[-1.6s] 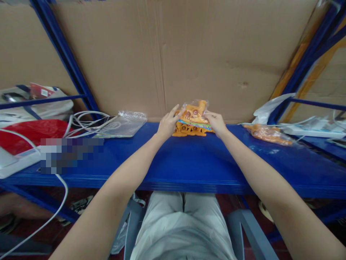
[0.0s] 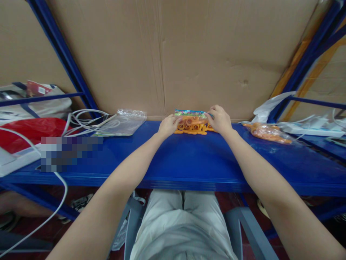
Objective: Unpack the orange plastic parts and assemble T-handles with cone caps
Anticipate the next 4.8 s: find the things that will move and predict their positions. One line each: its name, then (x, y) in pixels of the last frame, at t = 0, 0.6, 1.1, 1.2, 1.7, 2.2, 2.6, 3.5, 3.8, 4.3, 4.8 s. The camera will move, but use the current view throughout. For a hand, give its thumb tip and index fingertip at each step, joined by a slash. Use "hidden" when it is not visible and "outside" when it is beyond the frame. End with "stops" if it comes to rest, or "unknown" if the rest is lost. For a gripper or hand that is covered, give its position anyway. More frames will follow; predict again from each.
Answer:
clear plastic bag with colorful header: (191, 118) (189, 119) (190, 119) (190, 119) (196, 114) (195, 116) (192, 117) (194, 115) (198, 108) (186, 90) (202, 101)
left hand: (180, 117)/(181, 118) (174, 114)/(176, 122) (183, 119)/(182, 118) (183, 122)/(182, 121) (186, 119)/(187, 114) (181, 120)/(186, 120) (183, 119)/(186, 115) (184, 124)/(186, 123) (186, 115)/(186, 120) (178, 104)/(178, 111) (175, 103)/(182, 105)
right hand: (204, 113)/(204, 116) (196, 128)/(198, 119) (199, 120)/(203, 121) (199, 119)/(204, 123) (202, 107)/(201, 112) (201, 112)/(200, 113) (201, 106)/(201, 110) (202, 105)/(202, 110) (208, 98)/(206, 101) (199, 112)/(198, 110) (208, 100)/(208, 105)

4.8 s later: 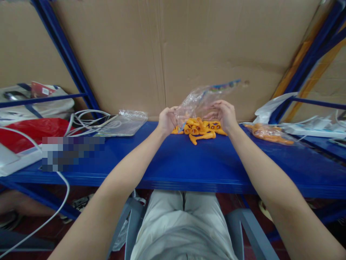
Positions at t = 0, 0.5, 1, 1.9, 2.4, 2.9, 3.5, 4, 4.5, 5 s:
clear plastic bag with colorful header: (203, 101) (197, 120) (195, 119) (188, 130) (189, 127) (187, 126) (187, 133) (182, 136) stops
left hand: (176, 104)/(183, 105) (184, 109)/(182, 108) (179, 107)/(179, 107) (176, 114)/(174, 118) (177, 116)/(174, 119) (171, 112)/(172, 119) (178, 114)/(178, 118) (175, 113)/(177, 117) (171, 112)/(174, 113) (172, 113)/(174, 115)
right hand: (209, 101)/(210, 106) (203, 106)/(208, 114) (209, 99)/(211, 108) (196, 120)/(198, 111) (203, 121)/(205, 113) (210, 110)/(210, 111) (202, 114)/(205, 117) (199, 120)/(203, 120) (197, 117)/(200, 120) (197, 112)/(198, 118)

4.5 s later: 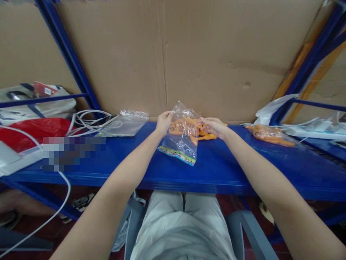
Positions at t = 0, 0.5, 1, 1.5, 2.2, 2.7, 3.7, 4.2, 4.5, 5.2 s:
clear plastic bag with colorful header: (182, 134) (182, 136) (185, 135) (203, 106) (196, 109) (195, 109) (196, 113) (196, 120) (202, 116) (196, 104)
left hand: (172, 112)/(175, 113) (173, 114)/(175, 116) (172, 113)/(173, 116) (184, 111)/(185, 120) (186, 129)/(183, 132) (182, 130)/(178, 131) (183, 125)/(183, 128) (178, 125)/(176, 124) (182, 130)/(179, 131) (179, 122)/(177, 123)
right hand: (198, 117)/(201, 121) (198, 112)/(199, 119) (201, 116)/(205, 118) (221, 110)/(224, 113) (208, 123)/(209, 121) (208, 125)/(209, 123) (209, 111)/(211, 116) (215, 113)/(215, 115) (220, 107)/(220, 112) (194, 130)/(201, 131)

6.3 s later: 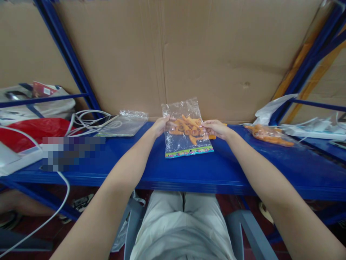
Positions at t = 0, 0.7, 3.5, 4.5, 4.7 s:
clear plastic bag with colorful header: (186, 129) (192, 115) (124, 125) stops
orange plastic T-handle: (203, 137) (203, 137) (203, 137) (211, 143) (214, 143)
left hand: (169, 114)/(176, 118) (175, 120)/(177, 123) unknown
right hand: (196, 124)/(201, 127) (205, 115)/(208, 120) (204, 126)/(206, 130) (210, 133)/(212, 135) (211, 133)/(212, 135)

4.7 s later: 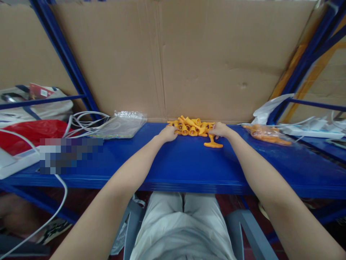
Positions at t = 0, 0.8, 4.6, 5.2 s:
clear plastic bag with colorful header: (268, 134) (268, 134) (259, 135) (252, 131)
right hand: (210, 133)/(211, 135) (231, 121)/(231, 120) (237, 129)/(239, 126) (241, 127)/(243, 123)

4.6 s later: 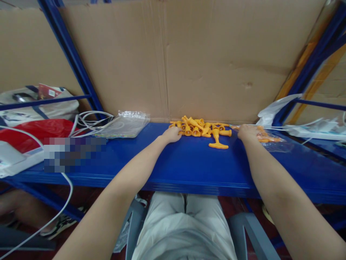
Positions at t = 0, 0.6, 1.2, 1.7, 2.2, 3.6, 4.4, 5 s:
clear plastic bag with colorful header: (264, 136) (258, 133) (207, 113) (202, 124) (209, 122) (220, 108) (217, 95) (215, 92)
left hand: (180, 133)/(181, 133) (180, 133)/(181, 133) (180, 132)/(181, 127) (188, 131)/(190, 117) (196, 121)/(196, 119) (204, 100)/(205, 101) (199, 88)/(195, 89) (193, 84)/(192, 87)
right hand: (241, 130)/(243, 127) (246, 128)/(247, 124) (217, 118)/(212, 107) (211, 130)/(207, 120) (210, 126)/(207, 123) (230, 91)/(231, 99) (237, 75)/(233, 80) (234, 66)/(232, 71)

